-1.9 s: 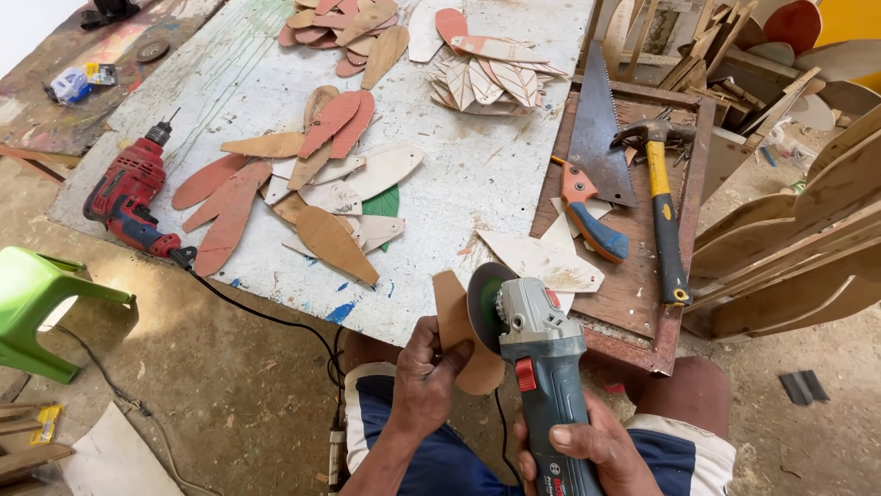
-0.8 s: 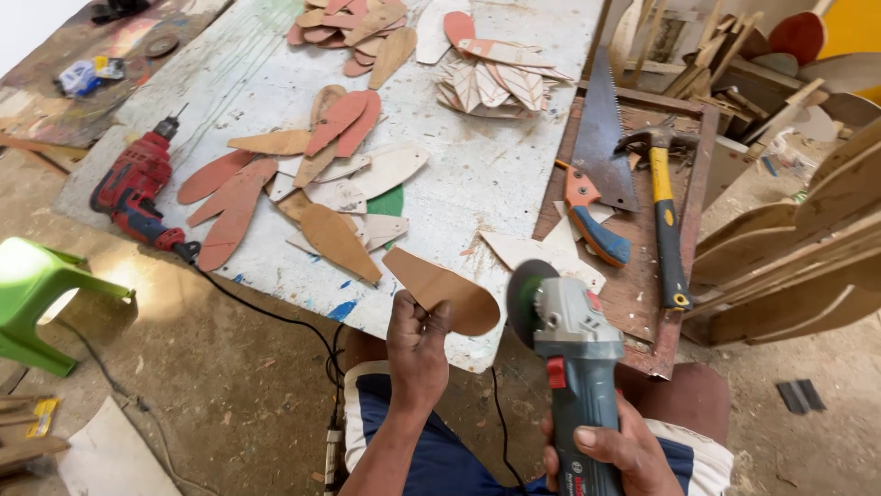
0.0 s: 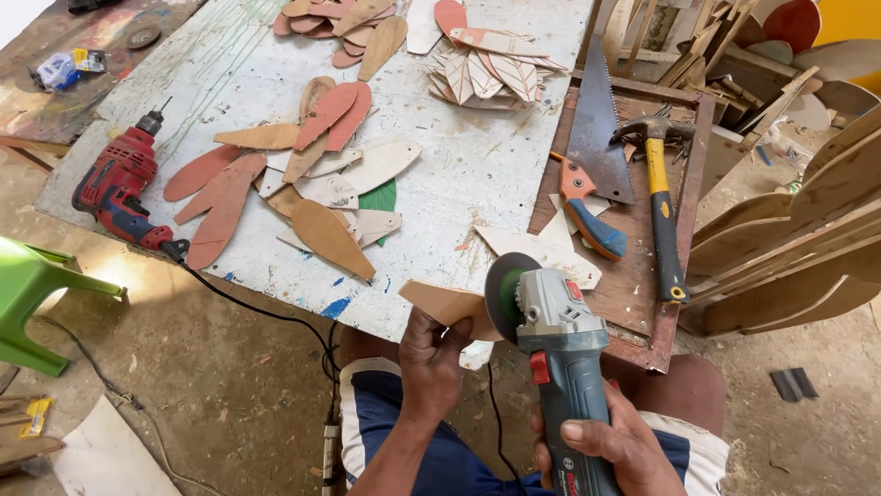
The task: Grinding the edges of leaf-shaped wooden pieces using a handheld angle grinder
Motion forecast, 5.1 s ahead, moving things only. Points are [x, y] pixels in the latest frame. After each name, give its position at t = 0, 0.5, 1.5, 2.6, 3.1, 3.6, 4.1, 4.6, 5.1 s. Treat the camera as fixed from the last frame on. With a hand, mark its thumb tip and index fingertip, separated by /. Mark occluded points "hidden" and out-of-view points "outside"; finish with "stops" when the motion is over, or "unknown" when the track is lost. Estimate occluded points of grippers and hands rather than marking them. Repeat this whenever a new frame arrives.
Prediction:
blue-grey angle grinder: [564, 358] [582, 360] [568, 371] [573, 368] [572, 357] [574, 354] [591, 365] stops
tan and red leaf-shaped wooden piece: [454, 309] [461, 306] [464, 303] [428, 282] [440, 271] [452, 270] [444, 269] [444, 292] [414, 306]
left hand: [467, 323]/[457, 295] [447, 308]/[453, 303] [463, 313]/[463, 286] [417, 289]/[404, 272] [429, 283]/[414, 264] [440, 283]/[431, 273] [433, 283]/[414, 258] [429, 288]/[417, 259] [398, 359]/[438, 323]
right hand: [568, 423]/[549, 384] [583, 418]/[560, 380] [587, 436]/[549, 403] [584, 426]/[556, 397] [578, 415]/[549, 384] [578, 415]/[549, 381] [601, 426]/[572, 376] [602, 421]/[572, 404] [597, 419]/[567, 401]

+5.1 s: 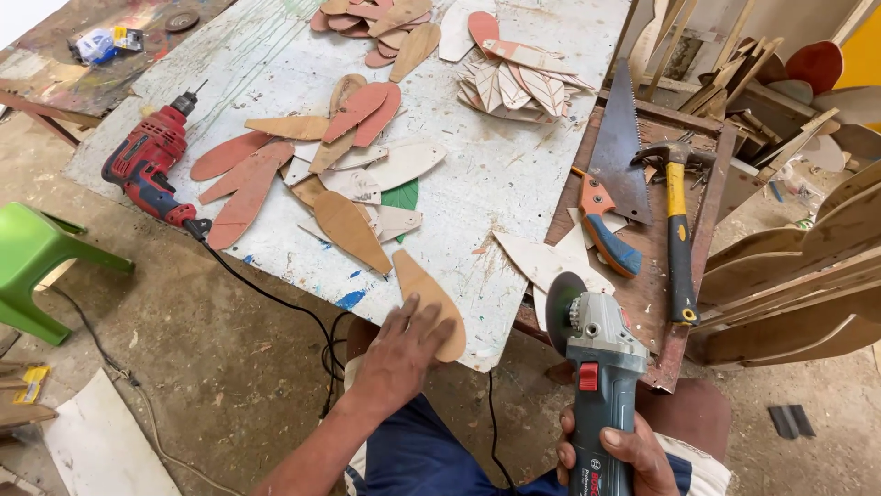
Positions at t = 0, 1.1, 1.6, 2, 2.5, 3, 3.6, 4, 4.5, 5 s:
blue-grey angle grinder: [604, 372] [563, 365] [594, 365] [607, 371] [584, 364] [581, 366] [575, 372] [581, 372] [588, 375] [587, 377]
tan and red leaf-shaped wooden piece: [429, 303] [464, 299] [453, 296] [449, 295] [447, 312] [450, 312] [462, 314] [457, 313] [451, 315] [449, 317]
left hand: [409, 353]/[452, 321] [450, 302]/[454, 298] [411, 305]/[418, 293] [403, 302]/[409, 297] [404, 313]/[410, 300] [409, 310]/[415, 301] [427, 311]/[429, 308] [417, 315]/[422, 310] [408, 326]/[411, 309] [408, 333]/[405, 323]
right hand: [605, 426]/[575, 407] [549, 426]/[530, 368] [578, 421]/[568, 372] [591, 424]/[581, 384] [573, 419]/[558, 368] [576, 426]/[557, 381] [567, 438]/[552, 389] [570, 430]/[556, 374] [570, 427]/[560, 376] [564, 426]/[564, 382]

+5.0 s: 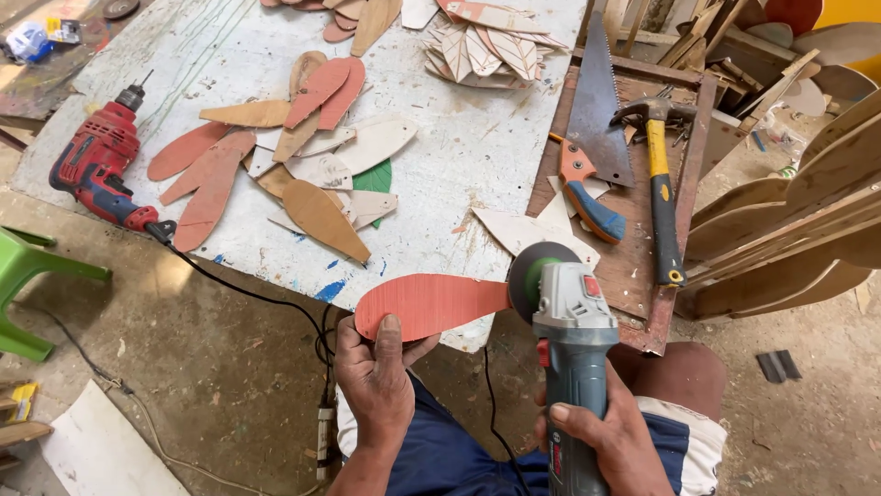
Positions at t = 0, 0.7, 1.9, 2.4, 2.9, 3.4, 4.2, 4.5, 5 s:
blue-grey angle grinder: [575, 351] [578, 349] [559, 352] [560, 347] [561, 346] [557, 345] [547, 356] [585, 337] [581, 349]
tan and red leaf-shaped wooden piece: [429, 303] [440, 311] [455, 332] [459, 335] [461, 336] [461, 345] [464, 357] [457, 347] [426, 312]
left hand: [388, 324]/[385, 313] [404, 330]/[398, 326] [428, 358]/[419, 348] [438, 364]/[425, 372] [442, 368]/[429, 373] [442, 376]/[431, 376] [454, 384]/[439, 384] [421, 384]/[406, 391] [408, 332]/[388, 338]
right hand: [554, 403]/[553, 357] [555, 404]/[559, 358] [532, 398]/[540, 356] [527, 393]/[539, 354] [529, 390]/[537, 345] [524, 393]/[536, 353] [518, 412]/[519, 358] [559, 374]/[569, 348] [555, 385]/[563, 359]

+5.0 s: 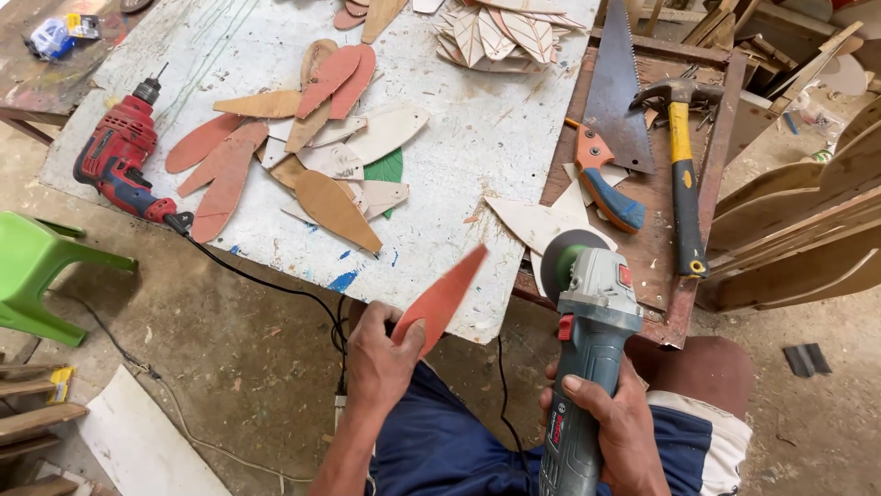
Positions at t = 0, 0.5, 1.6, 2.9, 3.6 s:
blue-grey angle grinder: [595, 342] [586, 335] [564, 353] [576, 341] [622, 336]
tan and red leaf-shaped wooden piece: [438, 303] [449, 302] [441, 207] [423, 242] [426, 245]
left hand: [420, 323]/[399, 329] [440, 314]/[444, 286] [423, 226]/[416, 206] [434, 248]/[435, 236] [446, 251]/[439, 236]
right hand: [567, 379]/[576, 352] [567, 387]/[563, 351] [553, 431]/[537, 366] [594, 407]/[548, 356] [616, 386]/[577, 380]

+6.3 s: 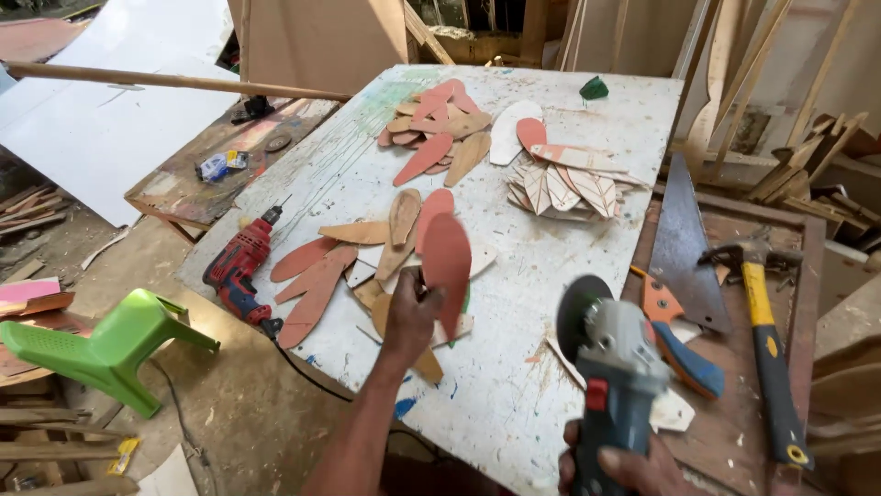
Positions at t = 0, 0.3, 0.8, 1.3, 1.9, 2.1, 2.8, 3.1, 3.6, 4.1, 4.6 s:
blue-grey angle grinder: [615, 386] [577, 390] [563, 430] [567, 444] [571, 449] [586, 447] [573, 457] [579, 452] [595, 447] [548, 479] [559, 470]
red leaf-shaped wooden piece: [446, 269] [476, 343] [490, 372] [480, 368] [446, 361] [441, 357] [453, 370] [453, 372] [449, 369] [456, 348] [477, 395]
left hand: [443, 288]/[439, 280] [468, 326]/[468, 315] [468, 372]/[491, 341] [475, 360]/[473, 350] [425, 358]/[410, 335] [406, 350]/[392, 337] [439, 368]/[431, 344] [431, 370]/[416, 337] [419, 341]/[402, 319] [444, 303]/[432, 285] [472, 344]/[472, 325]
right hand: [606, 453]/[570, 433] [557, 442]/[551, 413] [549, 483]/[544, 434] [566, 495]/[542, 461] outside/[552, 464] outside/[568, 475] outside/[555, 478] outside/[559, 472] outside/[578, 480] outside outside/[538, 483]

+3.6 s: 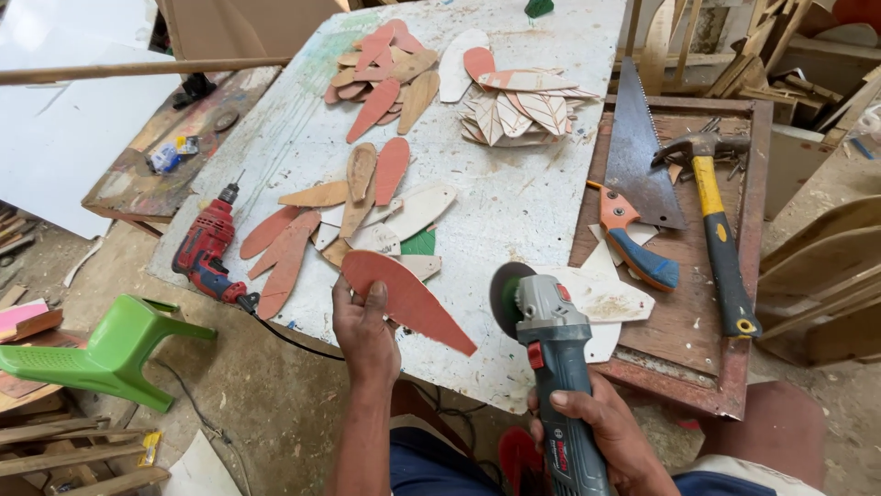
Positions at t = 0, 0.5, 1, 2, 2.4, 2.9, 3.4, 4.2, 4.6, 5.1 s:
blue-grey angle grinder: [556, 350] [514, 384] [525, 375] [538, 364] [527, 373] [538, 366] [548, 360] [537, 367] [557, 353] [562, 357]
red leaf-shaped wooden piece: [407, 300] [420, 282] [445, 322] [422, 271] [435, 282] [448, 342] [439, 330] [382, 265] [388, 312] [436, 328]
left hand: [380, 282]/[363, 266] [403, 244]/[392, 231] [435, 279]/[436, 263] [393, 234]/[379, 216] [410, 243]/[398, 221] [440, 294]/[438, 262] [431, 297]/[423, 267] [350, 263]/[322, 255] [376, 332]/[368, 325] [419, 366]/[399, 330]
right hand: [553, 394]/[545, 382] [525, 434]/[502, 404] [528, 414]/[510, 391] [543, 409]/[526, 388] [529, 418]/[513, 401] [534, 413]/[522, 398] [546, 405]/[528, 404] [533, 407]/[524, 376] [552, 396]/[543, 385] [558, 396]/[548, 380]

